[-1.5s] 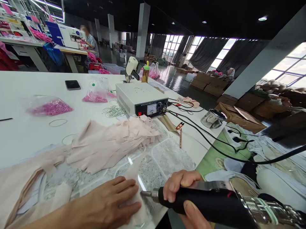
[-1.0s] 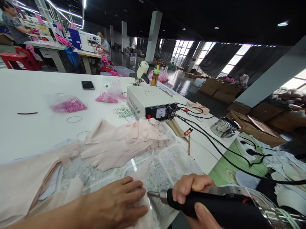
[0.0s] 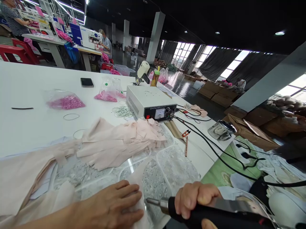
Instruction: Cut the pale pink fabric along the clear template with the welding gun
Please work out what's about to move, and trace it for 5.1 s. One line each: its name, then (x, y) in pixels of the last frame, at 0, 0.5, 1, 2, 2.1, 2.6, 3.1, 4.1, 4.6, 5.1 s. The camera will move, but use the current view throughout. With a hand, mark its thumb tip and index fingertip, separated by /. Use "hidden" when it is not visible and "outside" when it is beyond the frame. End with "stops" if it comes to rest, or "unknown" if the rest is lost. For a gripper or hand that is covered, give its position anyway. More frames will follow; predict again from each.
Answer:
black welding gun: (222, 218) outside (228, 227) (213, 202) (213, 203) (208, 200) (209, 177) (211, 176) (210, 174) (209, 171)
left hand: (137, 226)/(144, 215) (126, 198)/(143, 201) (126, 198)/(142, 199) (137, 206)/(146, 207) (137, 206)/(146, 207) (135, 204)/(146, 207) (135, 190)/(145, 192) (141, 182)/(147, 165) (142, 189)/(152, 169) (140, 195)/(154, 170)
right hand: (205, 221)/(199, 204) (210, 224)/(190, 206) (218, 228)/(195, 206) (193, 195)/(191, 185) (193, 196)/(191, 186) (186, 195)/(187, 188) (194, 170)/(194, 163) (198, 167)/(196, 162) (197, 167)/(197, 161) (196, 163)/(195, 158)

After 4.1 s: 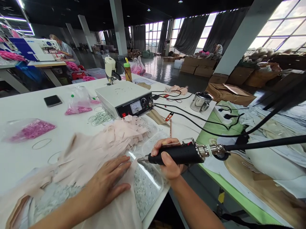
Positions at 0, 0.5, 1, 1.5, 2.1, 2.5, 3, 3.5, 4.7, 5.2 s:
black welding gun: (178, 155) (177, 153) (177, 150) (176, 148) (179, 153) (172, 154) (171, 160) (166, 163) (174, 167) (190, 165)
pale pink fabric piece: (115, 210) (115, 210) (115, 210) (115, 210) (115, 210) (115, 210) (115, 210) (115, 210) (115, 210) outside
left hand: (127, 183)/(131, 163) (132, 187)/(136, 166) (132, 193)/(139, 166) (133, 195)/(133, 176) (135, 200)/(132, 179) (135, 200)/(133, 179) (135, 202)/(133, 179) (136, 202)/(134, 180) (134, 198)/(135, 177) (106, 207)/(107, 210)
right hand: (164, 152)/(165, 146) (164, 151)/(166, 145) (164, 148)/(165, 143) (163, 146)/(165, 141) (169, 153)/(169, 147) (164, 155)/(164, 149) (164, 159)/(164, 153) (160, 163)/(160, 158) (171, 165)/(167, 157) (183, 156)/(179, 148)

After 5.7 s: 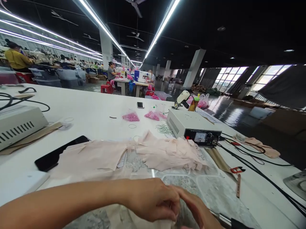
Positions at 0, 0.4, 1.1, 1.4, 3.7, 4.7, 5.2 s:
pale pink fabric piece: (139, 221) (117, 175) (108, 176) (110, 173) hidden (105, 149) (105, 149)
pale pink fabric piece: hidden hidden hidden hidden (160, 148) (157, 151) (142, 184)
left hand: (169, 219)/(170, 217) (122, 157)/(120, 162) (88, 166)/(93, 172) (98, 162)/(99, 158) unknown

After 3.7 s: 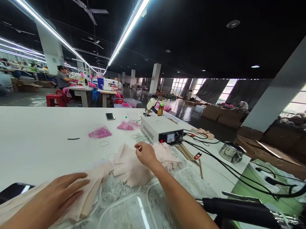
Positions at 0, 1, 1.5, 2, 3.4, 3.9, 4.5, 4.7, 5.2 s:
black welding gun: (237, 210) (237, 210) (237, 210) (237, 210) (237, 210) (237, 210) (243, 204) (241, 200) (241, 201)
pale pink fabric piece: (140, 162) (137, 166) (125, 217) outside (127, 224) (127, 219) stops
right hand: (132, 152)/(133, 148) (146, 162)/(146, 153) (160, 207)/(153, 202) (176, 220)/(168, 212) (192, 219)/(186, 217) (214, 227)/(210, 225) (237, 206)/(233, 195) (241, 202)/(232, 188) (240, 200)/(230, 190)

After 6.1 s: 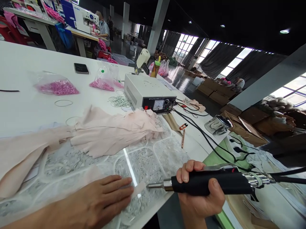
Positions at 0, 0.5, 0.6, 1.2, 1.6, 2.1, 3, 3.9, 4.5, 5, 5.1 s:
black welding gun: (213, 183) (211, 183) (211, 183) (210, 184) (206, 183) (199, 189) (205, 200) (229, 212) (228, 201) stops
left hand: (110, 207)/(137, 203) (112, 205)/(137, 201) (112, 206)/(136, 202) (111, 209)/(135, 204) (112, 208)/(137, 205) (115, 207)/(134, 203) (115, 208)/(133, 203) (116, 197)/(131, 195) (112, 195)/(132, 186) (110, 197)/(136, 188) (109, 200)/(136, 186)
right hand: (213, 179)/(197, 171) (209, 179)/(195, 172) (207, 177)/(195, 174) (203, 177)/(191, 172) (199, 175)/(189, 172) (192, 183)/(181, 178) (199, 194)/(186, 187) (200, 196)/(191, 185) (200, 185)/(191, 176) stops

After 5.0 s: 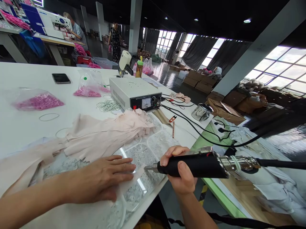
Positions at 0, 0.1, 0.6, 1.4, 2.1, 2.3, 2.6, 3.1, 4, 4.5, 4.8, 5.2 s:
black welding gun: (196, 165) (196, 165) (192, 162) (192, 159) (193, 157) (193, 154) (193, 154) (191, 156) (191, 161) (188, 171) (186, 171) (183, 171)
left hand: (113, 195)/(135, 181) (112, 197)/(135, 179) (114, 202)/(144, 184) (116, 201)/(115, 192) (115, 202)/(124, 189) (119, 199)/(117, 193) (119, 198)/(114, 194) (115, 201)/(113, 193) (111, 205)/(115, 196) (112, 202)/(114, 195) (108, 206)/(113, 194) (107, 207)/(113, 194)
right hand: (180, 162)/(175, 157) (180, 161)/(175, 156) (179, 157)/(173, 153) (179, 155)/(173, 151) (178, 154)/(174, 150) (180, 152)/(174, 148) (181, 151)/(175, 146) (178, 152)/(174, 148) (180, 159)/(173, 153) (179, 170)/(169, 162) (177, 169)/(167, 162) (171, 169)/(165, 165)

